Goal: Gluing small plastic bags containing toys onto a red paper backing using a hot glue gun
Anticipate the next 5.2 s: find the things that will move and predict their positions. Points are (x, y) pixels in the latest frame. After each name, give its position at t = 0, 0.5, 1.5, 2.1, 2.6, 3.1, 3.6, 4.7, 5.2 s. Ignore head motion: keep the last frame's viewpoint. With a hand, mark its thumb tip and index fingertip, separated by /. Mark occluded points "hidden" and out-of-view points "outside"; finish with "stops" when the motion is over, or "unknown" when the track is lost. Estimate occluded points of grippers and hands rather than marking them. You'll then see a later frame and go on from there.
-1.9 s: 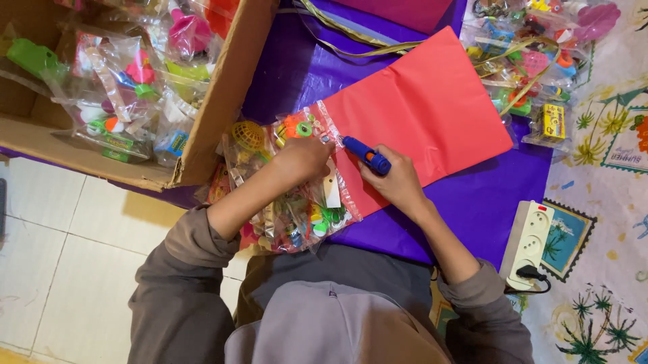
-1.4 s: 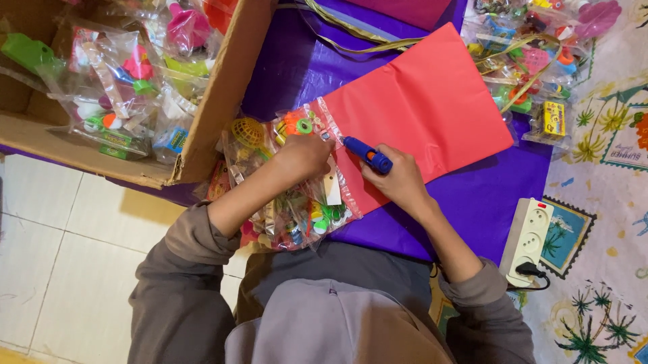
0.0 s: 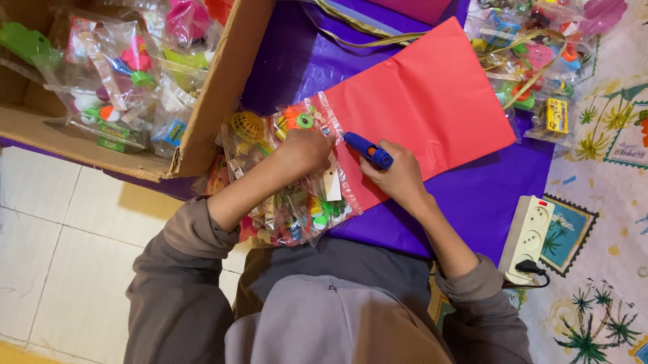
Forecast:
blue hot glue gun: (368, 150) (366, 151) (367, 153) (367, 154) (368, 154) (368, 154) (368, 157) (377, 135) (371, 132)
clear toy bag with white header and green toy: (307, 197) (306, 197) (306, 197) (307, 197) (307, 198) (307, 198) (308, 198) (321, 176) (321, 175)
left hand: (324, 163)/(328, 147) (323, 165)/(325, 150) (324, 165)/(326, 152) (324, 165)/(326, 150) (323, 164)/(326, 150) (325, 165)/(326, 153) (324, 165)/(325, 152) (337, 136)/(333, 121) (329, 138)/(337, 129)
right hand: (360, 162)/(377, 161) (359, 164)/(378, 163) (362, 169)/(377, 163) (360, 167)/(378, 166) (359, 167)/(379, 167) (358, 165)/(379, 169) (359, 167)/(379, 173) (355, 157)/(362, 148) (356, 153)/(364, 144)

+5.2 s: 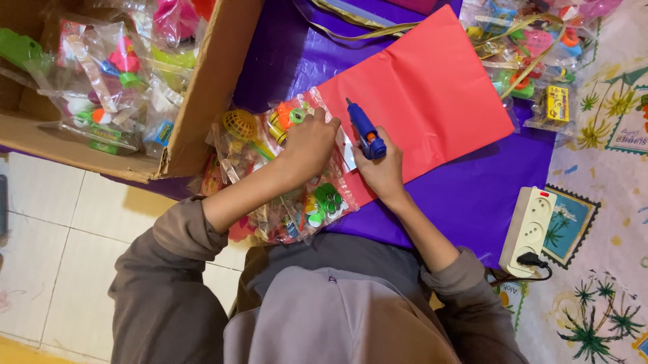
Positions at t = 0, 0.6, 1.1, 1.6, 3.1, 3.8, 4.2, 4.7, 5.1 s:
blue hot glue gun: (366, 129) (363, 133) (359, 132) (365, 132) (405, 169) (376, 165) stops
left hand: (324, 137)/(332, 127) (327, 141)/(327, 135) (336, 145)/(328, 132) (343, 170)/(331, 142) (341, 164)/(331, 144) (339, 136)/(328, 146) (344, 131)/(335, 141) stops
right hand: (352, 151)/(359, 142) (351, 152)/(359, 145) (350, 152)/(358, 145) (354, 148)/(361, 143) (393, 180)/(399, 178) (369, 180)/(381, 176) stops

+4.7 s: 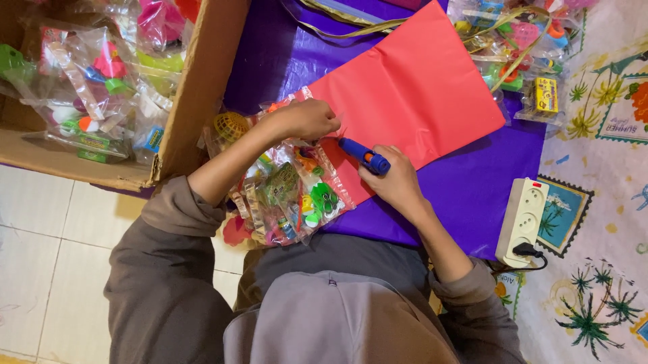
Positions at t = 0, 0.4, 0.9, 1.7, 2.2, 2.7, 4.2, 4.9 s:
blue hot glue gun: (363, 155) (365, 156) (364, 155) (389, 158) (396, 159) (395, 157) (397, 163) (372, 156)
left hand: (336, 128)/(327, 136) (338, 128)/(325, 139) (339, 129)/(325, 140) (338, 140)/(330, 144) (325, 152)/(324, 139) (328, 156)/(332, 138) (334, 154)/(331, 143) (338, 133)/(331, 141)
right hand: (358, 169)/(373, 167) (361, 170)/(375, 169) (362, 170)/(377, 171) (386, 178)/(393, 171) (387, 174)/(394, 171) (387, 173)/(393, 166) (388, 182)/(392, 176) (367, 173)/(375, 168)

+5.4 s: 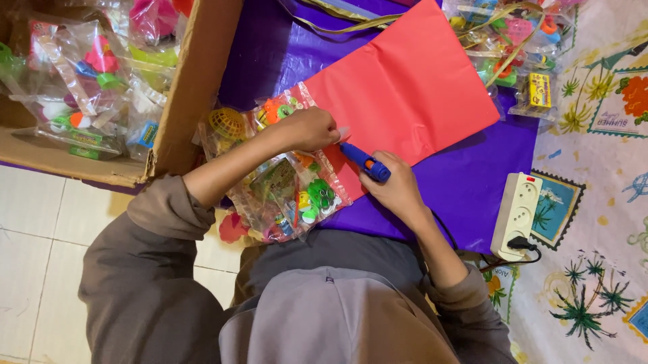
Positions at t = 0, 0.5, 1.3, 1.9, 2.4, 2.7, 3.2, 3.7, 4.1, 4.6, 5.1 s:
blue hot glue gun: (364, 161) (363, 163) (385, 171) (381, 173) (378, 175) (376, 170) (368, 166) stops
left hand: (336, 137)/(328, 144) (338, 139)/(328, 143) (333, 166)/(331, 149) (329, 165)/(330, 145) (328, 157)/(333, 147) (325, 154)/(326, 148) (329, 148)/(329, 152) (325, 148)/(325, 152) (327, 149)/(326, 152) (329, 151)/(328, 153) (332, 154)/(330, 155)
right hand: (361, 175)/(371, 171) (361, 176)/(374, 178) (381, 188)/(388, 185) (375, 190)/(384, 186) (375, 191)/(383, 187) (369, 187)/(380, 185) (363, 180)/(372, 178) (364, 183)/(374, 177) (365, 180)/(378, 181) stops

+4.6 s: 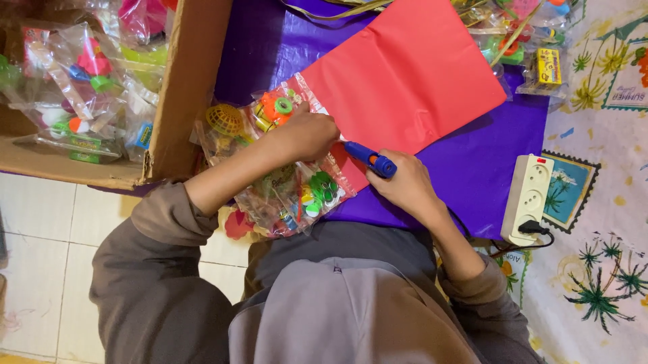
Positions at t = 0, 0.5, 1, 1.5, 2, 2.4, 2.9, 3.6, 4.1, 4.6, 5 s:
blue hot glue gun: (370, 159) (369, 158) (399, 163) (394, 169) (393, 166) (387, 170) (381, 172) stops
left hand: (328, 142)/(327, 145) (331, 146)/(329, 146) (329, 159)/(330, 150) (323, 153)/(330, 144) (326, 151)/(330, 144) stops
right hand: (368, 172)/(384, 176) (369, 174)/(382, 174) (393, 180)/(402, 178) (386, 184)/(395, 186) (379, 177)/(388, 181) (378, 184)/(388, 183) (373, 185)/(385, 181) (370, 183)/(382, 180) (370, 184)/(385, 184) (373, 186)/(389, 186) (375, 185)/(392, 189)

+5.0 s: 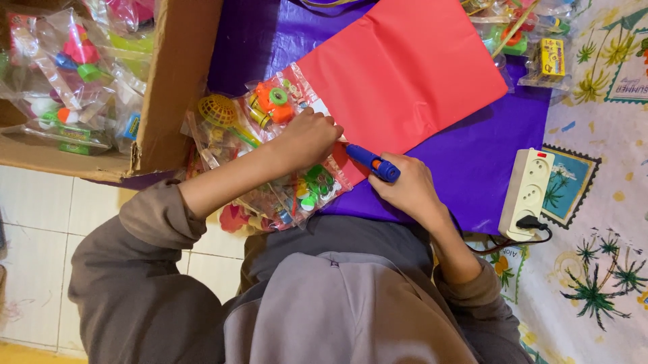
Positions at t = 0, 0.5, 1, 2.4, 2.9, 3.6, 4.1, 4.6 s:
blue hot glue gun: (373, 162) (372, 158) (370, 144) (426, 172) (443, 166) stops
clear toy bag with white header and green toy: (306, 156) (307, 155) (308, 154) (304, 152) (307, 153) (304, 150) (285, 140) (286, 136)
left hand: (327, 142)/(332, 135) (328, 146)/(333, 139) (331, 146)/(330, 141) (328, 149)/(328, 144) (324, 134)/(324, 129) (322, 133)/(322, 125) (283, 108)/(291, 92) (203, 184)/(195, 145)
right hand: (372, 175)/(388, 179) (374, 172)/(389, 177) (374, 161)/(386, 162) (421, 194)/(441, 175) (400, 175)/(396, 147) (349, 164)/(338, 137) (310, 211)/(300, 171) (316, 183)/(304, 155)

